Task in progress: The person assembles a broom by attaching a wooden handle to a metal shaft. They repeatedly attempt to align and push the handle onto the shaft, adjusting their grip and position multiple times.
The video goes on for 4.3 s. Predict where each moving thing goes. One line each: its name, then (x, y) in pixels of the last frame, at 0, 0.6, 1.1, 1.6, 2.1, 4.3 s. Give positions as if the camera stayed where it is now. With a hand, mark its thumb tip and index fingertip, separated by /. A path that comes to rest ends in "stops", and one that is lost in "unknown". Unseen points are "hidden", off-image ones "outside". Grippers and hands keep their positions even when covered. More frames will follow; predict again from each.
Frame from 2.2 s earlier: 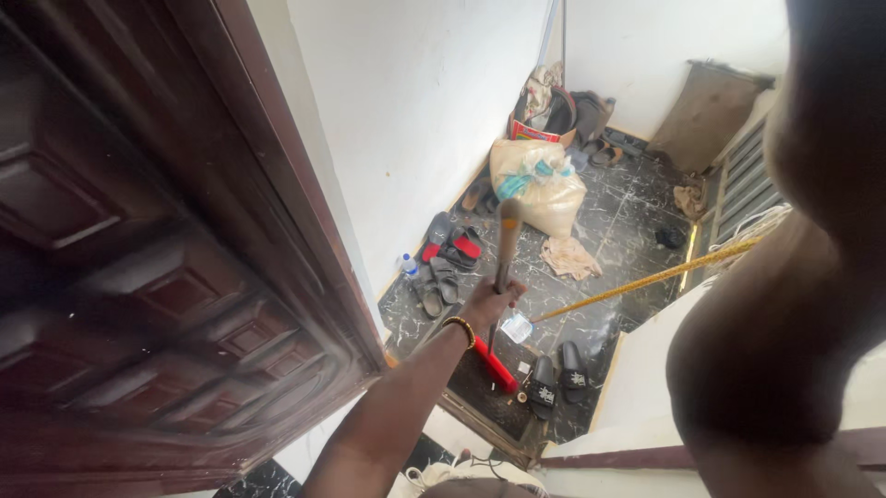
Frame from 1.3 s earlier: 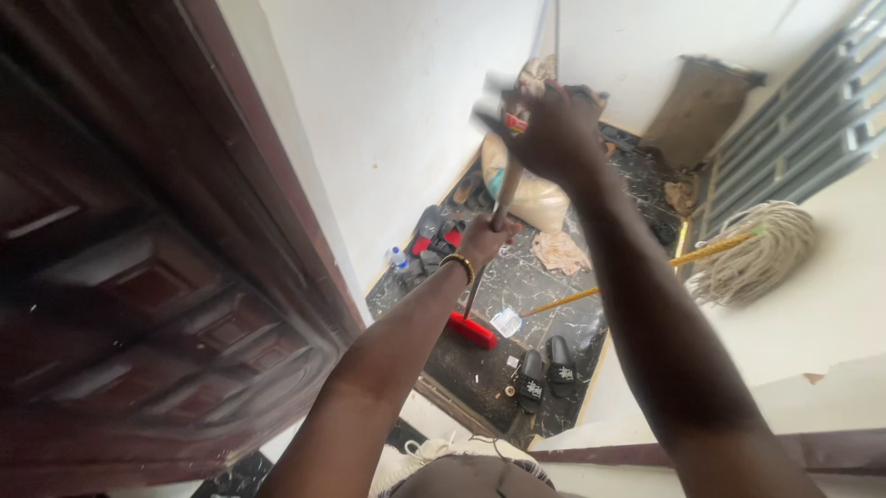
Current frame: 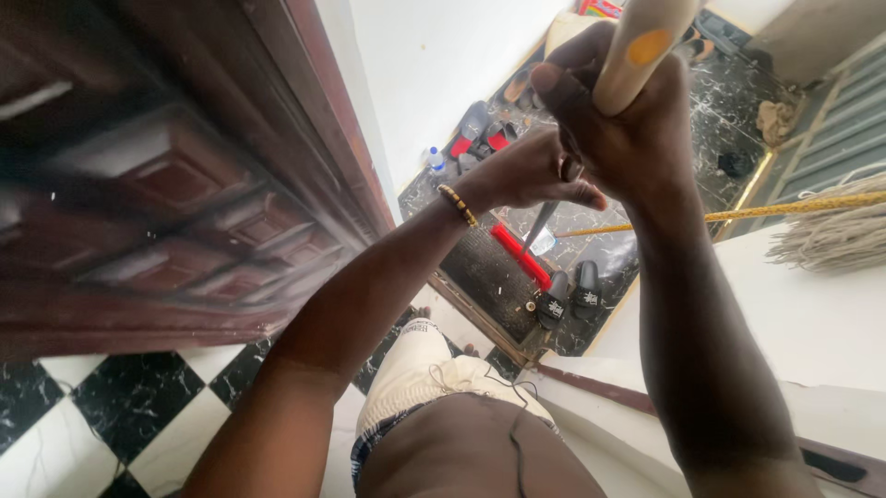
red broom with metal shaft and cream grip: (554, 201) (503, 123) (481, 63) (472, 46) (460, 50) (485, 22)
left hand: (600, 208)/(602, 179) (561, 127)/(559, 128) (540, 66)/(535, 75) (536, 39)/(534, 48) (523, 41)/(518, 55) outside/(542, 1)
right hand: (544, 73)/(549, 79) (503, 29)/(511, 21) outside outside outside outside

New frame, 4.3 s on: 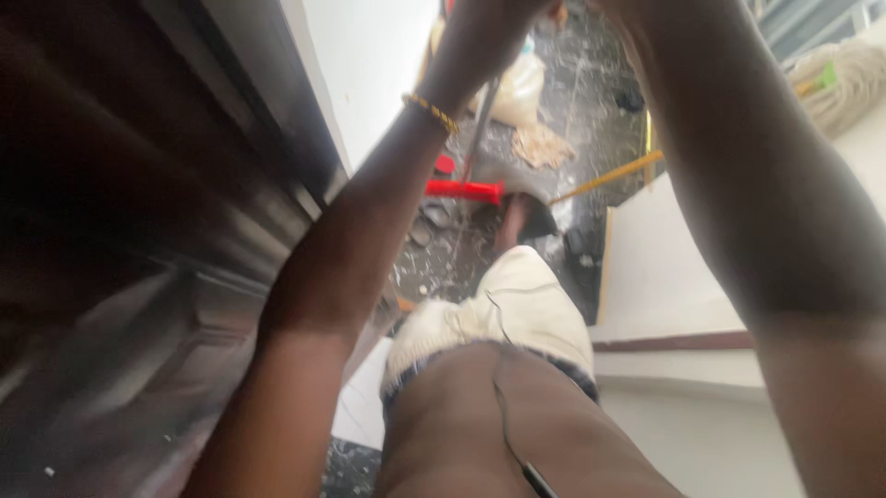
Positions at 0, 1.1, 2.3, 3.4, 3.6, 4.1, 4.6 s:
red broom with metal shaft and cream grip: (494, 76) (519, 76) (524, 176) (574, 163) (617, 138) (653, 149) (727, 127)
left hand: (569, 25)/(544, 41) (580, 6)/(567, 20) (533, 195)/(533, 199) (557, 198)/(554, 204) (607, 178)/(604, 188) (642, 186)/(635, 192) (696, 195)/(687, 202)
right hand: outside outside (568, 45)/(566, 71) (639, 20)/(627, 60) (674, 1)/(670, 37) (721, 25)/(723, 51) outside/(833, 3)

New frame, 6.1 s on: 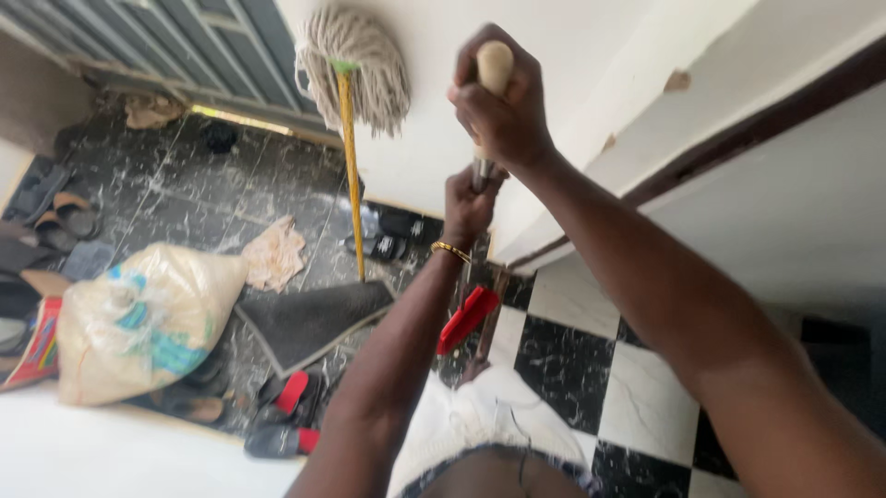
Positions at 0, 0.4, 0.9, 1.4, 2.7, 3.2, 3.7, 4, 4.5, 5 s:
red broom with metal shaft and cream grip: (480, 187) (481, 138) (452, 116) (475, 167) (477, 187) (476, 189) (471, 186) (466, 177) (452, 202) (446, 198)
left hand: (504, 165)/(504, 179) (520, 132)/(513, 147) (499, 121)/(487, 138) (521, 147)/(521, 147) (534, 90)/(545, 83) (527, 100)/(536, 93) (510, 101)/(523, 87) (496, 84)/(507, 67) (473, 122)/(484, 101) (454, 130)/(467, 119)
right hand: (455, 82)/(461, 76) (474, 36)/(477, 24) (428, 17)/outside (456, 38)/(463, 58) (467, 191)/(466, 194) (463, 186)/(463, 189) (452, 189)/(451, 195) (450, 185)/(449, 193) (441, 211)/(438, 212) (426, 202)/(423, 206)

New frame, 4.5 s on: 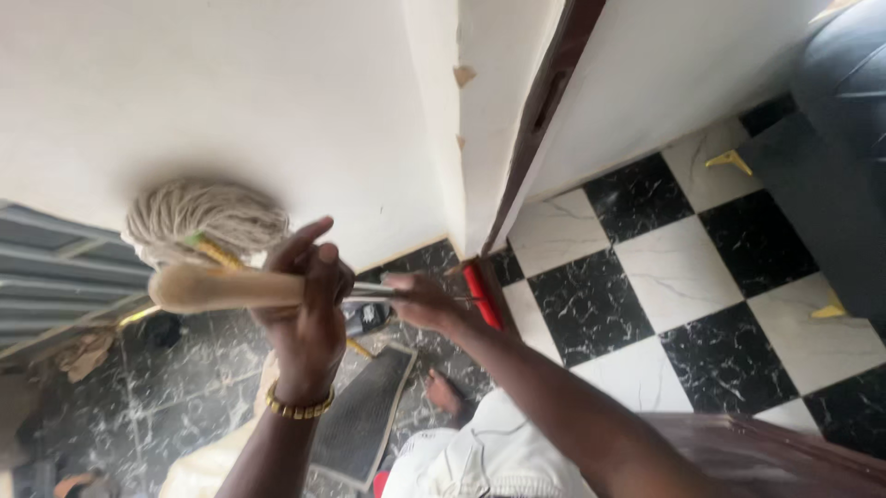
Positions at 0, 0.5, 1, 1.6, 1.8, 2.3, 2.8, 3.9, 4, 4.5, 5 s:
red broom with metal shaft and cream grip: (388, 293) (380, 292) (319, 268) (287, 311) (259, 325) (273, 311) (304, 305) (418, 227) (434, 235) (455, 254) (449, 267)
string mop with yellow handle: (242, 270) (242, 270) (242, 270) (242, 270) (242, 270) (242, 270) (242, 270) (434, 200) (436, 198) (431, 195) (413, 199)
left hand: (337, 246)/(334, 222) (329, 261)/(333, 244) (231, 237)/(236, 222) (243, 273)/(262, 274) (210, 286)/(228, 288) (226, 260)/(236, 259) (131, 397)/(153, 318) (440, 189)/(441, 182) (442, 189)/(437, 186) (445, 198)/(434, 198) (428, 258)/(418, 214)
right hand: (391, 292)/(390, 293) (374, 293)/(373, 298) (332, 273)/(332, 277) (272, 300)/(276, 301) (229, 313)/(237, 308) (265, 286)/(267, 293) (272, 294)/(273, 305) (403, 215)/(408, 219) (412, 226)/(414, 229) (424, 252)/(422, 252) (411, 263)/(411, 261)

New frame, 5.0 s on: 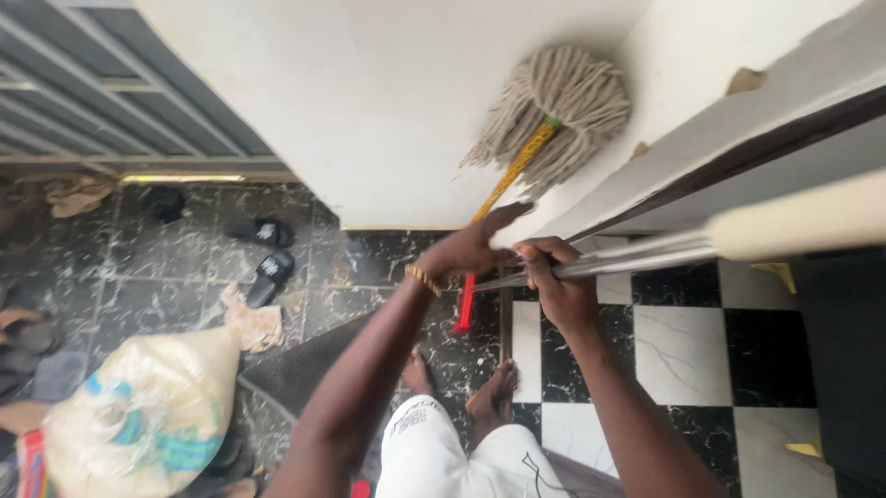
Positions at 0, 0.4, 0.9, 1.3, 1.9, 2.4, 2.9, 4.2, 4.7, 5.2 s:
red broom with metal shaft and cream grip: (561, 271) (453, 284) (221, 320) (212, 412) (232, 399) (205, 447) outside (160, 414) (181, 459) outside
left hand: (514, 249)/(522, 200) (513, 236)/(511, 181) (213, 277)/(206, 270) outside (180, 380)/(225, 347) (42, 455)/(74, 416) outside outside outside outside
right hand: (523, 251)/(516, 248) (414, 252)/(416, 254) (179, 294)/(193, 295) (192, 358)/(199, 352) (236, 362)/(227, 349) (213, 400)/(206, 398) (165, 427)/(171, 426) (153, 453)/(151, 463) outside outside

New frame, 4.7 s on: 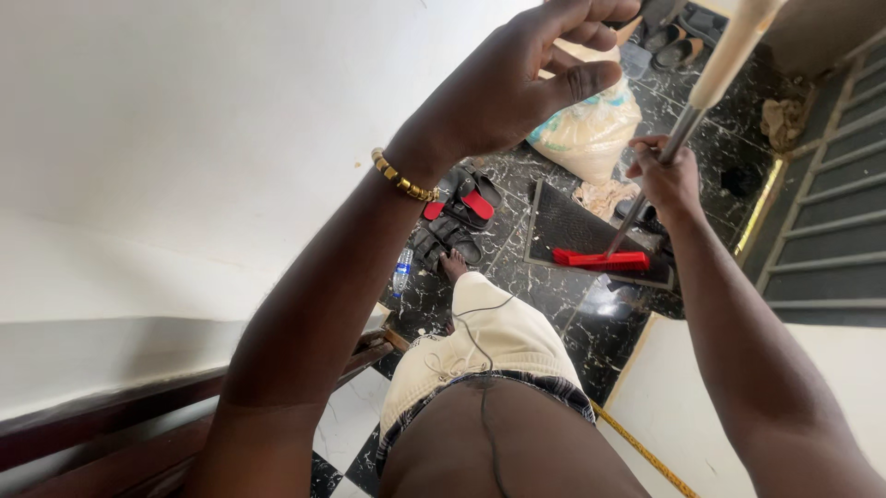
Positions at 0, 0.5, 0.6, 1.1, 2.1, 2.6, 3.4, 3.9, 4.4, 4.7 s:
red broom with metal shaft and cream grip: (664, 159) (628, 153) (627, 154) (641, 164) (450, 184) (447, 218) (490, 237) (554, 214) (661, 136) (597, 190)
left hand: (610, 78)/(624, 12) (547, 46)/(549, 15) (543, 46)/(546, 16) (595, 77)/(607, 0) (531, 24)/outside (520, 188)/(516, 154) (571, 191)/(567, 173) (673, 151)/(654, 124) (839, 40)/(807, 24) (842, 54)/(783, 64)
right hand: (639, 146)/(630, 146) (606, 143)/(598, 142) (606, 144)/(598, 144) (608, 152)/(602, 150) (410, 203)/(411, 205) (440, 203)/(424, 206) (519, 183)/(496, 168) (527, 180)/(493, 189) (619, 121)/(600, 106) (523, 197)/(497, 189)

